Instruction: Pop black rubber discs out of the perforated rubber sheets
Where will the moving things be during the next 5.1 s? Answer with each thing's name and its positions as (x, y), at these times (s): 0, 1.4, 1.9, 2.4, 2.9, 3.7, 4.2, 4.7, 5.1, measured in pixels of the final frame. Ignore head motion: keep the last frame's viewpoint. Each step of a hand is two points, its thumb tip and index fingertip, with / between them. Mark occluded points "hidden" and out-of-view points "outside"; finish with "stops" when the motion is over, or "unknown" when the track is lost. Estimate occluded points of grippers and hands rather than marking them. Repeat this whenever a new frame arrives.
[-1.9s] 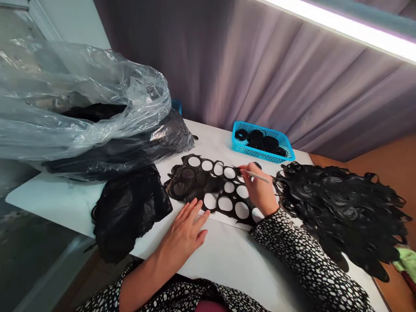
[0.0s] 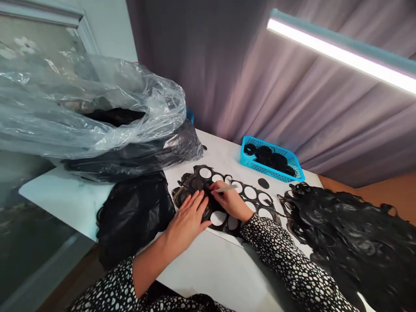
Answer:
slim metal picking tool: (224, 189) (391, 225) (321, 241) (303, 251) (309, 244) (298, 224) (307, 214) (303, 202) (292, 206)
left hand: (210, 220)/(211, 200) (213, 230)/(218, 206) (253, 250)/(265, 237) (251, 255)/(265, 244) (249, 256)/(263, 245) (258, 241)/(266, 224) (257, 240)/(266, 225) (263, 223)/(266, 207) (259, 224)/(263, 207)
right hand: (213, 192)/(212, 195) (335, 206)/(339, 218) (289, 229)/(288, 233) (277, 243)/(286, 251) (301, 230)/(293, 225) (273, 217)/(279, 225) (298, 204)/(291, 202) (281, 197)/(285, 203) (271, 203)/(276, 209)

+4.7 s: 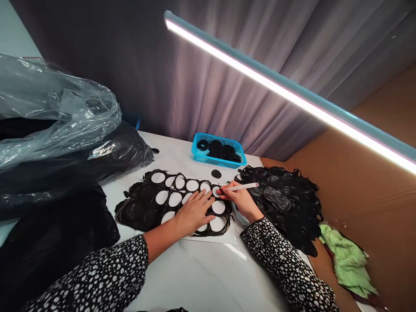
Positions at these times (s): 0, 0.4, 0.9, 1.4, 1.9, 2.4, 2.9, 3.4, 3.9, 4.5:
slim metal picking tool: (240, 187) (234, 193) (225, 206) (264, 174) (221, 189) (219, 193) (218, 200) (253, 174) (236, 181) (262, 175)
left hand: (215, 215)/(217, 199) (213, 217)/(215, 200) (213, 218)/(215, 201) (213, 218)/(215, 198) (199, 214)/(201, 197) (200, 213)/(203, 198) (199, 214)/(202, 198) (198, 213)/(203, 198) (211, 201)/(214, 191) (212, 205)/(216, 190)
right hand: (223, 187)/(229, 192) (218, 195)/(223, 199) (216, 199)/(215, 202) (244, 169)/(249, 174) (205, 192)/(210, 195) (204, 193)/(208, 197) (204, 197)/(205, 201) (243, 169)/(243, 172) (221, 183)/(225, 184) (241, 162)/(246, 164)

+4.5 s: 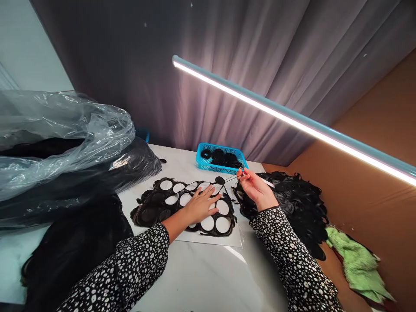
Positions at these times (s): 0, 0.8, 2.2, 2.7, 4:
slim metal picking tool: (263, 179) hidden (264, 179) (263, 181) (227, 206)
left hand: (218, 210)/(221, 195) (217, 203)/(220, 195) (233, 181)/(234, 187) (231, 179)/(232, 184) (205, 230)/(211, 214)
right hand: (242, 168)/(247, 169) (252, 166)/(260, 170) (245, 170)/(249, 173) (244, 170)/(247, 173) (213, 208)/(217, 212)

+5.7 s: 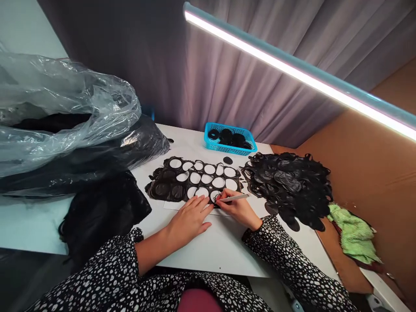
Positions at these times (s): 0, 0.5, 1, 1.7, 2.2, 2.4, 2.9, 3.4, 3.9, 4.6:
slim metal picking tool: (233, 198) (234, 200) (227, 219) (261, 173) (249, 171) (244, 170) (236, 167) (233, 171) stops
perforated black rubber sheet: (194, 181) (194, 180) (194, 180) (196, 179) (207, 180) (208, 180) (204, 181) stops
left hand: (209, 222)/(213, 207) (210, 221)/(214, 206) (208, 218)/(214, 207) (229, 207)/(234, 199) (259, 208)/(259, 194) (258, 213)/(255, 199) (216, 189)/(216, 175) (216, 190)/(217, 176) (216, 189)/(219, 177) (215, 189)/(220, 178)
right hand: (218, 200)/(224, 203) (217, 201)/(223, 204) (219, 202)/(216, 206) (244, 172)/(249, 173) (279, 161)/(282, 161) (279, 163)/(282, 163) (221, 169)/(227, 171) (220, 171)/(223, 174) stops

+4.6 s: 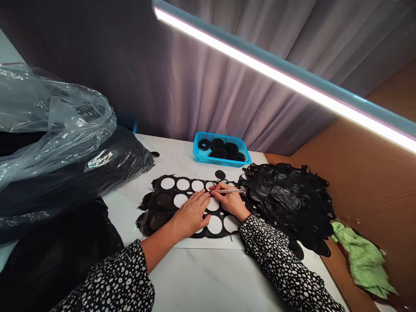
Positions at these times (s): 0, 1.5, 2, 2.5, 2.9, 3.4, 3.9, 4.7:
slim metal picking tool: (228, 192) (233, 207) (227, 217) (250, 220) (239, 234) (235, 251) (265, 201) (277, 226)
left hand: (208, 214)/(213, 200) (205, 230)/(212, 215) (205, 230)/(212, 216) (206, 247)/(213, 236) (205, 254)/(214, 238) (201, 253)/(213, 239) (202, 254)/(212, 238) (230, 230)/(236, 218)
right hand: (213, 191)/(217, 194) (214, 209)/(222, 213) (220, 203)/(218, 207) (227, 219)/(234, 225) (217, 234)/(225, 239) (222, 230)/(220, 234) (241, 199)/(248, 204) (266, 222)/(266, 223)

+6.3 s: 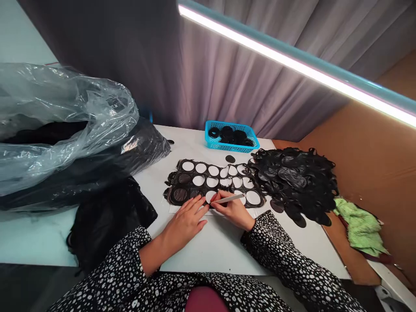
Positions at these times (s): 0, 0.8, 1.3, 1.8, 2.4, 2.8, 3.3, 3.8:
slim metal picking tool: (228, 199) (254, 171) (226, 183) (225, 190) (226, 192) (221, 200) (242, 167) (264, 164)
left hand: (206, 219)/(210, 207) (204, 220)/(209, 209) (208, 205)/(210, 191) (207, 206)/(209, 192) (208, 205)/(210, 192) (207, 205)/(210, 193) (210, 191)/(213, 185) (207, 190)/(204, 174)
right hand: (212, 203)/(216, 207) (240, 167)/(242, 172) (211, 186)/(218, 190) (212, 189)/(214, 192) (212, 190)/(215, 193) (212, 189)/(211, 193) (224, 170)/(229, 173) (250, 159)/(252, 160)

